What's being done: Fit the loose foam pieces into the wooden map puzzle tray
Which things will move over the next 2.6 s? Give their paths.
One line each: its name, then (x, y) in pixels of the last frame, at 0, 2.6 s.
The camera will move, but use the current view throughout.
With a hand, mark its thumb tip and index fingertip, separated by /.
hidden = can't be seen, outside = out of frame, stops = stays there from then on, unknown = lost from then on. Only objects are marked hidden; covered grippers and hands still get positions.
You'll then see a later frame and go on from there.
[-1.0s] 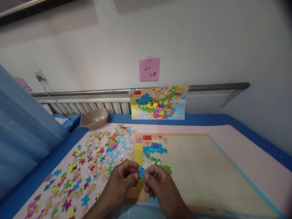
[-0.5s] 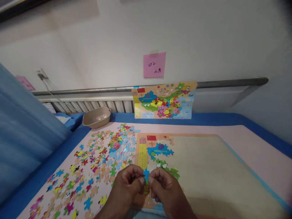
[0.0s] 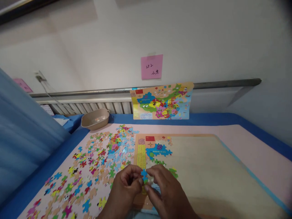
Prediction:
blue foam puzzle piece: (144, 175) (170, 152)
left hand: (148, 179)/(143, 176) (148, 198)/(150, 200)
right hand: (152, 184)/(145, 174) (171, 156)/(169, 153)

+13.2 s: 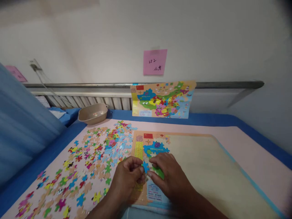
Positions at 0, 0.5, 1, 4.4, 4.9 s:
blue foam puzzle piece: (146, 167) (147, 168) (148, 171) (155, 155) (155, 154)
left hand: (148, 166)/(142, 164) (149, 167)/(142, 170) (149, 175)/(143, 176) unknown
right hand: (150, 169)/(150, 165) (153, 170)/(148, 168) (151, 173)/(148, 172) (159, 164)/(156, 162) (159, 164)/(157, 163)

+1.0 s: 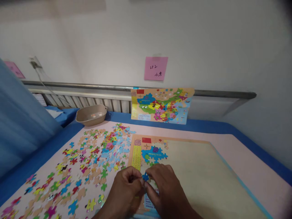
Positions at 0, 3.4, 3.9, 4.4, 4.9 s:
blue foam puzzle piece: (146, 177) (153, 160) stops
right hand: (149, 179)/(146, 178) (157, 170)/(153, 167) stops

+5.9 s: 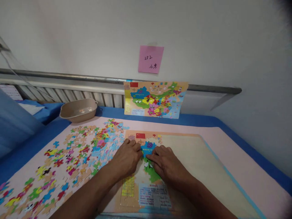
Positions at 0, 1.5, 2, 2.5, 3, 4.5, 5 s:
left hand: (138, 158)/(138, 159) (141, 158)/(140, 160) (141, 159)/(140, 160) (140, 159)/(140, 161) (141, 159)/(142, 161) (84, 104)/(86, 105) (57, 92)/(58, 95)
right hand: (152, 162)/(148, 162) (162, 146)/(158, 146) (165, 152)/(161, 152) (162, 151)/(160, 152) (163, 152)/(161, 154) (163, 150)/(161, 153) (104, 203)/(94, 202)

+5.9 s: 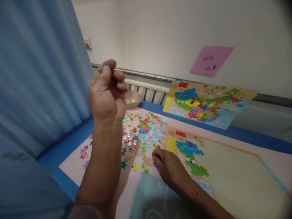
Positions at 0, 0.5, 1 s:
left hand: (105, 64)/(111, 64) (122, 64)/(129, 66) (149, 62)/(153, 71)
right hand: (155, 156)/(154, 161) (156, 156)/(156, 162) (151, 163)/(151, 168)

